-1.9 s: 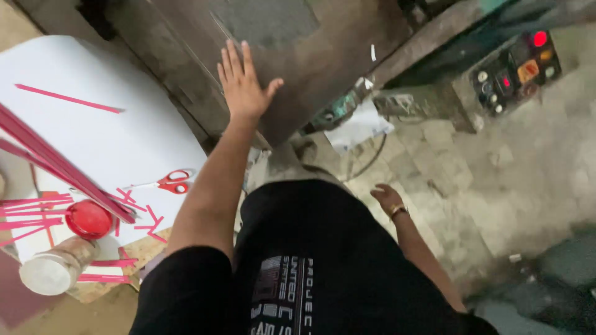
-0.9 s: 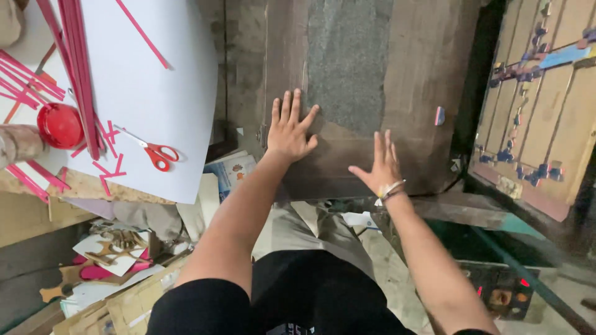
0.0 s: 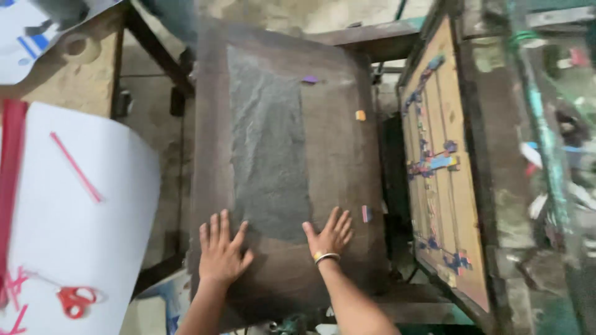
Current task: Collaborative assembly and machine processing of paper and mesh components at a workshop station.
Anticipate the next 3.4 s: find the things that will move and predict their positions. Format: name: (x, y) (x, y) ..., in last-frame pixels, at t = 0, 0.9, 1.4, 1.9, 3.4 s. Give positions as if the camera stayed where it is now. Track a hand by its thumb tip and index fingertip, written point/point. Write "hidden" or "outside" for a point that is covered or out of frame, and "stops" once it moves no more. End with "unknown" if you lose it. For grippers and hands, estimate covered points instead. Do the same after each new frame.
left hand: (250, 252)/(244, 219) (243, 232)/(234, 213) (247, 235)/(238, 211) (247, 261)/(236, 232) (248, 263)/(238, 234)

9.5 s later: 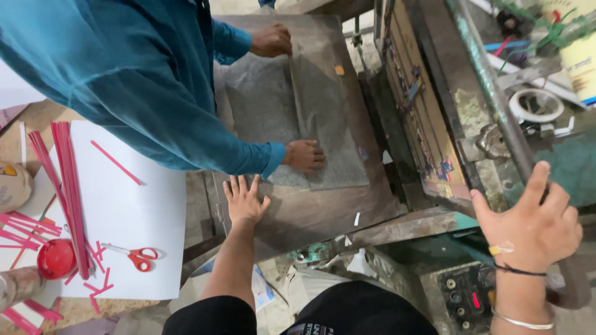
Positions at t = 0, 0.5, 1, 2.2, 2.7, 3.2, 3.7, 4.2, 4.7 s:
left hand: (267, 197)/(257, 173) (267, 196)/(255, 173) (266, 198)/(255, 174) (268, 197)/(258, 174) (266, 198)/(256, 174) (259, 201)/(248, 175) (257, 210)/(245, 185) (257, 211)/(245, 191) (259, 208)/(247, 185)
right hand: (483, 197)/(542, 177) (481, 194)/(540, 177) (483, 199)/(543, 183) (497, 208)/(558, 183) (493, 211)/(552, 187) (472, 206)/(545, 185) (465, 210)/(531, 186) (485, 226)/(534, 203) (493, 219)/(545, 201)

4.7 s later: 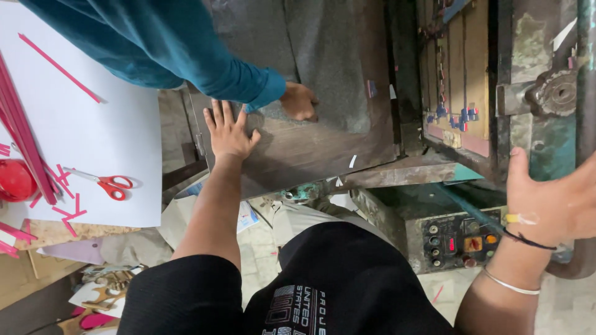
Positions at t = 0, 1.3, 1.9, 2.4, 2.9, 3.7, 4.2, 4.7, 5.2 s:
left hand: (258, 132)/(244, 103) (258, 132)/(246, 104) (258, 133)/(247, 104) (262, 133)/(250, 104) (261, 130)/(251, 103) (265, 131)/(253, 103) (262, 126)/(250, 99) (264, 122)/(249, 92) (268, 120)/(251, 90)
right hand: (519, 176)/(591, 166) (525, 177)/(572, 185) (384, 137)/(432, 88) (310, 58)/(331, 29) (301, 58)/(321, 30) (301, 62)/(324, 28) (298, 62)/(320, 29) (295, 58)/(316, 23) (296, 52)/(322, 21)

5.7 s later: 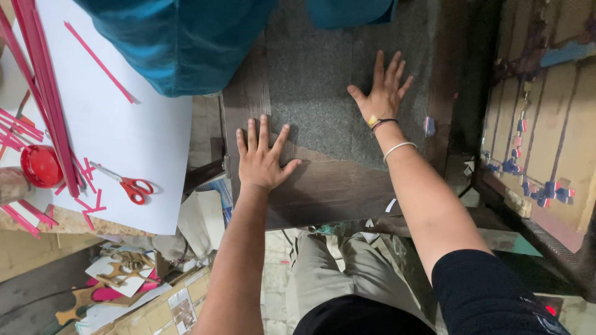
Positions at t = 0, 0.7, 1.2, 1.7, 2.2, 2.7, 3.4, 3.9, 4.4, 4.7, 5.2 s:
right hand: (344, 88)/(382, 51) (341, 97)/(372, 59) (342, 97)/(372, 60) (351, 89)/(372, 59) (351, 90)/(373, 58) (351, 90)/(374, 56) stops

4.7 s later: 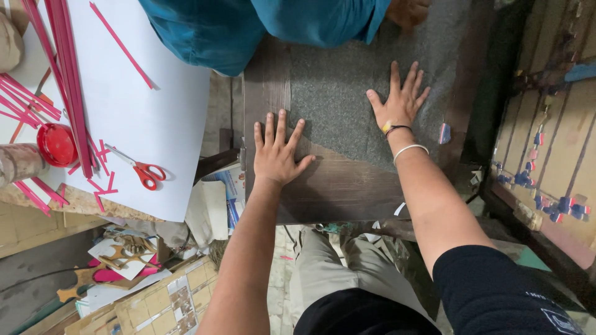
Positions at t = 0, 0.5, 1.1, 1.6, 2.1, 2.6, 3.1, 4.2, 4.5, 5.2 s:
left hand: (313, 157)/(302, 119) (314, 156)/(303, 120) (315, 156)/(303, 119) (314, 155)/(303, 118) (316, 154)/(303, 116) (314, 154)/(301, 117) (316, 151)/(301, 110) (313, 144)/(301, 105) stops
right hand: (368, 93)/(394, 62) (369, 93)/(396, 61) (369, 93)/(396, 62) (368, 91)/(395, 60) (369, 89)/(397, 56) (366, 88)/(394, 54) (375, 80)/(402, 42) (376, 71)/(405, 35) stops

